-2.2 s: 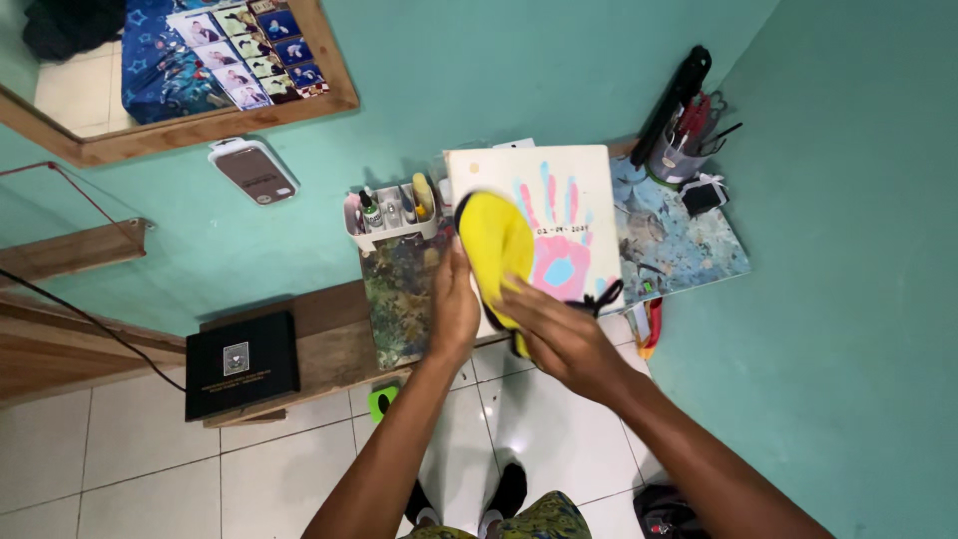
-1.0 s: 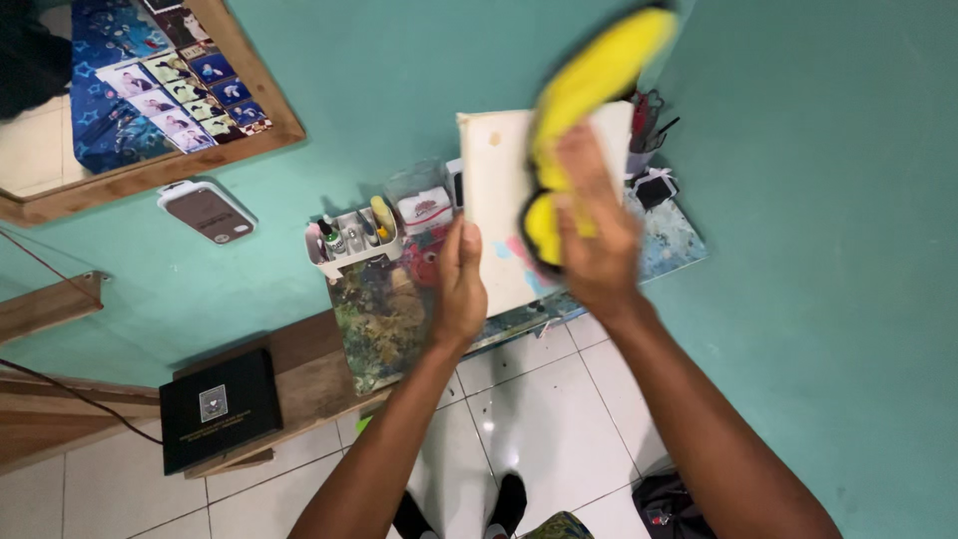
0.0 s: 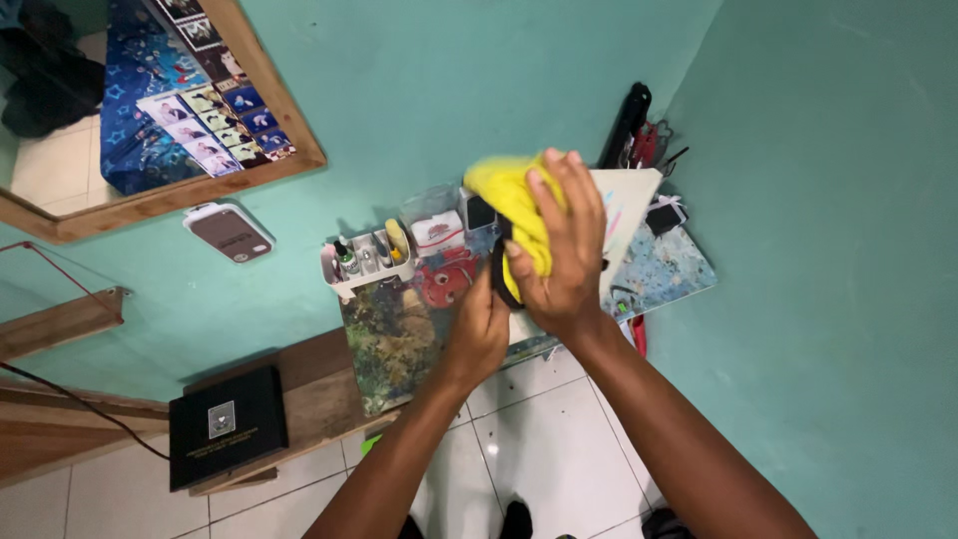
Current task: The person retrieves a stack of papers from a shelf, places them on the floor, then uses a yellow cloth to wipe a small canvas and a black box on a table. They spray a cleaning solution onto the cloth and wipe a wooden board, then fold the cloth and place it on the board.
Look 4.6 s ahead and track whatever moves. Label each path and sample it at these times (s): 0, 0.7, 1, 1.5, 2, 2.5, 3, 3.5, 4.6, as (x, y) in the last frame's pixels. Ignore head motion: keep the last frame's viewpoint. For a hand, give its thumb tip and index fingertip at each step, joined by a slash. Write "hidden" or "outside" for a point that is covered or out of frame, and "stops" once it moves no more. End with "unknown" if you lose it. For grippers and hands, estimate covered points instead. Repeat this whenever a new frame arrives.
small canvas with handprint: (599, 225) (546, 258) (546, 253) (509, 186) (456, 161) (369, 152) (359, 255) (408, 208) (684, 209)
yellow cloth with black trim: (516, 217) (658, 168) (617, 173) (535, 214) (583, 211) (467, 333) (444, 349) (415, 391) (415, 391)
left hand: (503, 276)/(509, 244) (489, 284)/(497, 269) (482, 281)/(492, 261) (454, 228)/(474, 223) (390, 222)/(406, 203) (337, 221)/(340, 204) (307, 318)/(315, 299) (313, 244)/(338, 224) (609, 194)/(614, 182)
right hand: (514, 235)/(532, 175) (666, 165)/(683, 143) (649, 170)/(653, 138) (544, 267)/(540, 234) (614, 214)/(631, 195) (466, 317)/(458, 302) (435, 324)/(427, 301) (509, 275)/(493, 240) (728, 249)/(738, 241)

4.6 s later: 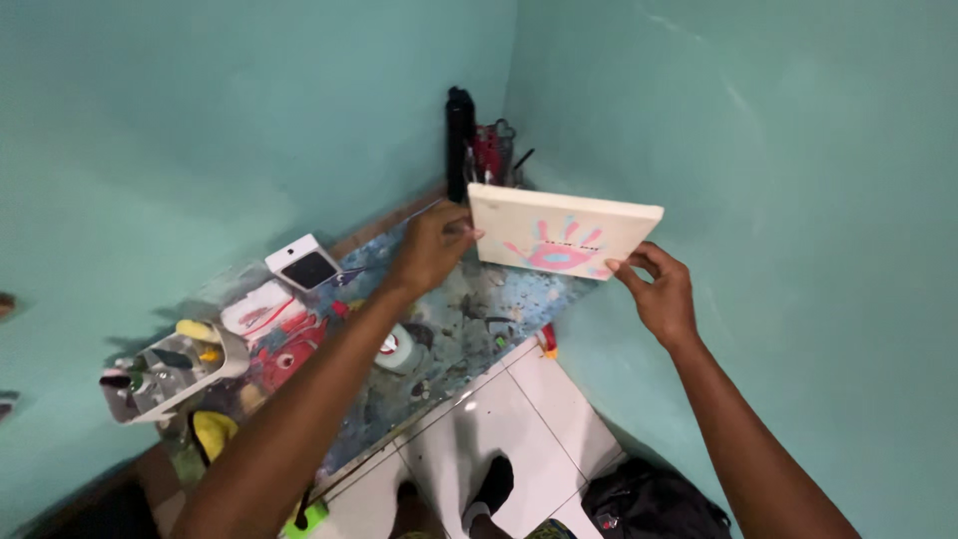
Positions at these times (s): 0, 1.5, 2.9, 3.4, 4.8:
small canvas with handprint: (560, 234) (396, 256) (242, 399) (336, 396) (366, 398)
left hand: (479, 232)/(482, 216) (343, 282)/(331, 268) (197, 456)/(186, 446) (310, 435)/(295, 424) outside
right hand: (611, 266)/(618, 254) (447, 244)/(447, 233) (330, 380)/(307, 346) (375, 393)/(363, 350) outside

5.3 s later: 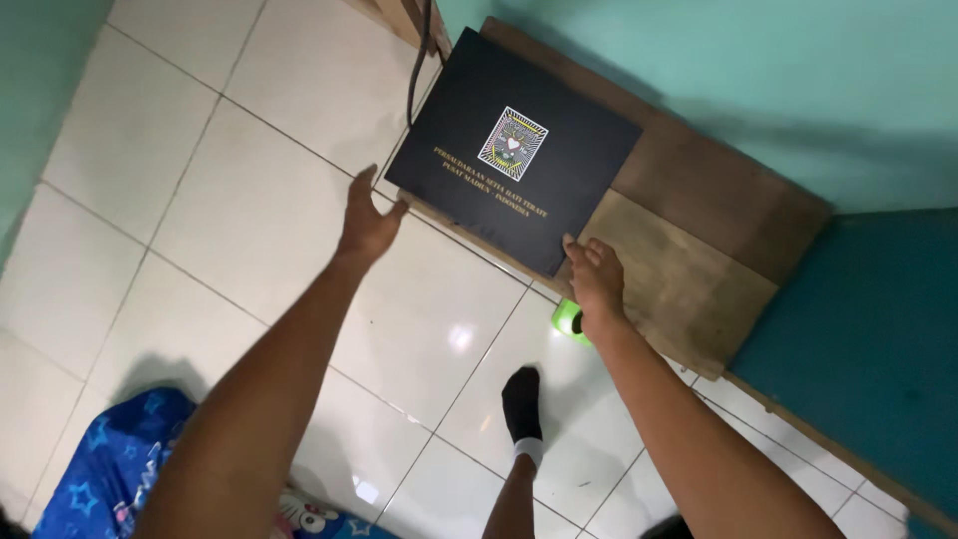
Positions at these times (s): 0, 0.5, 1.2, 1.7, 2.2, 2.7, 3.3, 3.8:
black box with emblem and gold lettering: (512, 151) (500, 159) (598, 322) outside outside outside outside outside
left hand: (407, 201)/(372, 166) (410, 168)/(391, 166) (432, 358)/(437, 322) outside outside outside outside outside
right hand: (569, 248)/(578, 247) (556, 229)/(553, 240) (742, 429)/(713, 398) outside outside outside unknown

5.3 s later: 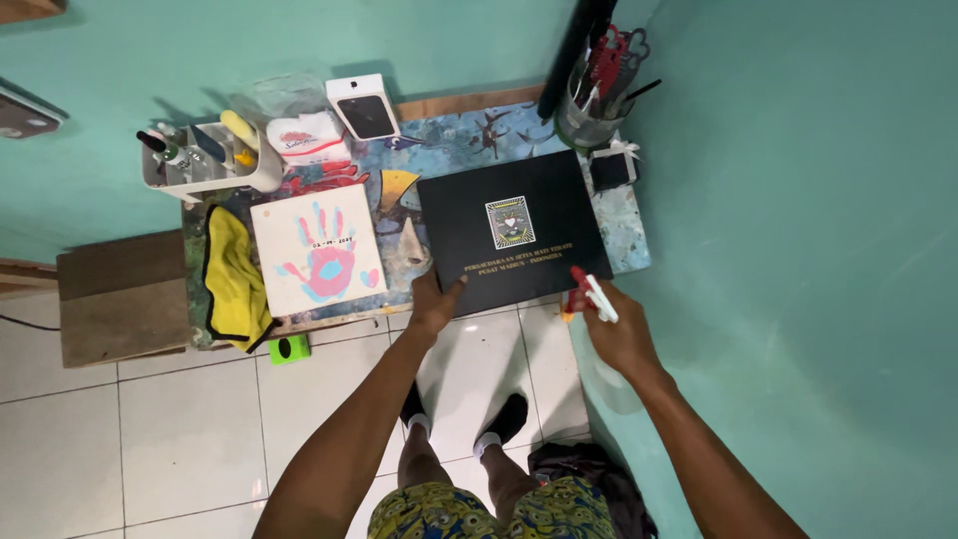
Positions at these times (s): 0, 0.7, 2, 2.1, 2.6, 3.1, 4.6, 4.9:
yellow cloth with black trim: (235, 279) (235, 279) (253, 255) (256, 257) (243, 277) (278, 303) (581, 177) (570, 199)
spray bottle with red and white trigger: (602, 329) (529, 324) (258, 187) (247, 184) (262, 188) (269, 184) (331, 158) (331, 158)
left hand: (463, 281)/(453, 263) (430, 293)/(419, 272) (250, 276)/(212, 249) (244, 273)/(220, 251) (203, 278)/(205, 264) (236, 296)/(259, 276) (464, 192)/(456, 171) (525, 206)/(526, 174)
right hand: (585, 304)/(582, 289) (510, 320)/(513, 314) (264, 184)/(238, 160) (252, 180)/(226, 154) (265, 188)/(245, 161) (263, 209)/(271, 150) (575, 186)/(583, 168) (588, 184)/(577, 173)

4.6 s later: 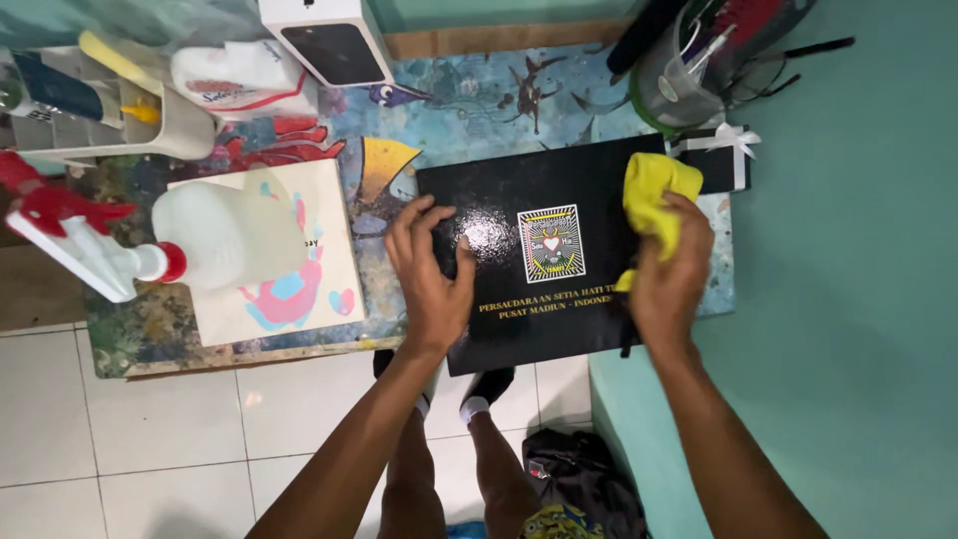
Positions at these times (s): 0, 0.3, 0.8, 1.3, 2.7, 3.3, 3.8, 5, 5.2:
yellow cloth with black trim: (656, 202) (637, 249) (631, 243) (596, 280) (619, 266) (466, 244) (468, 255) (489, 268) (541, 331)
black box with emblem and gold lettering: (551, 252) (551, 252) (551, 252) (551, 252) (551, 252) (551, 252) (551, 252) (551, 252) (597, 312)
left hand: (463, 242)/(450, 211) (562, 276)/(568, 231) (614, 249)/(599, 231) (532, 271)/(538, 229) (440, 243)/(434, 203) (421, 261)/(368, 225) (472, 372)/(438, 331) (422, 322)/(424, 312) (433, 321)/(429, 308)
right hand: (649, 233)/(665, 201) (679, 253)/(658, 222) (630, 273)/(641, 266) (668, 311)/(683, 311) (581, 279)/(616, 223) (430, 267)/(430, 205) (427, 272)/(433, 211) (457, 299)/(468, 236) (503, 360)/(514, 294)

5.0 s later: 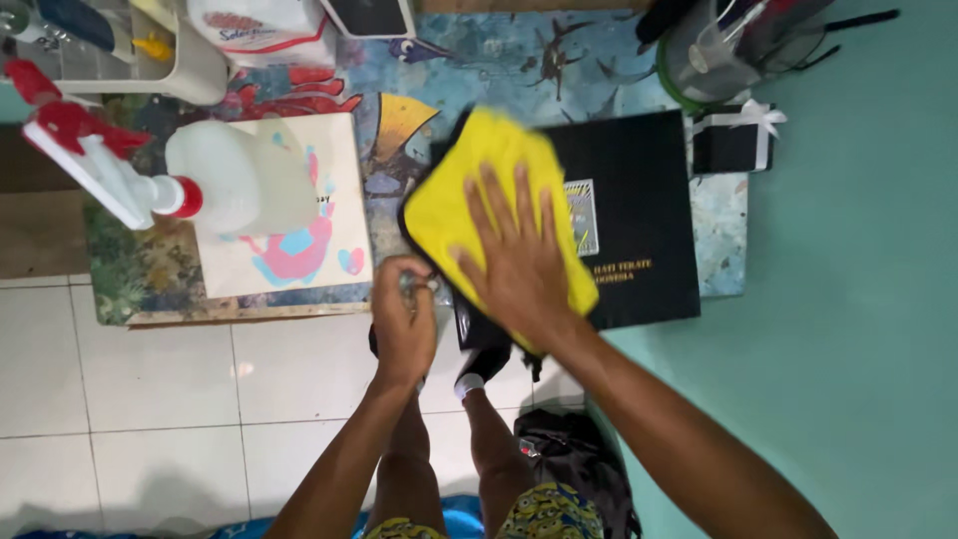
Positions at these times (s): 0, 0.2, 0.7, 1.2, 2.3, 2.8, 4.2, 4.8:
yellow cloth with black trim: (497, 222) (552, 291) (586, 282) (502, 160) (431, 222) (647, 188) (545, 230) (641, 175)
black box with emblem and gold lettering: (576, 228) (613, 272) (647, 265) (630, 184) (601, 197) (516, 243) (457, 292) (480, 271)
left hand: (422, 279)/(424, 268) (434, 278)/(429, 264) (563, 376)/(537, 329) (483, 337)/(445, 256) (447, 324)/(423, 273) (438, 323)/(392, 250) (424, 332)/(371, 266) (408, 342)/(352, 293)
right hand: (460, 255)/(475, 185) (509, 322)/(523, 251) (544, 306)/(567, 237) (453, 241)/(469, 135) (365, 276)/(328, 201) (604, 208)/(594, 140) (451, 235)/(479, 202) (592, 157)/(606, 152)

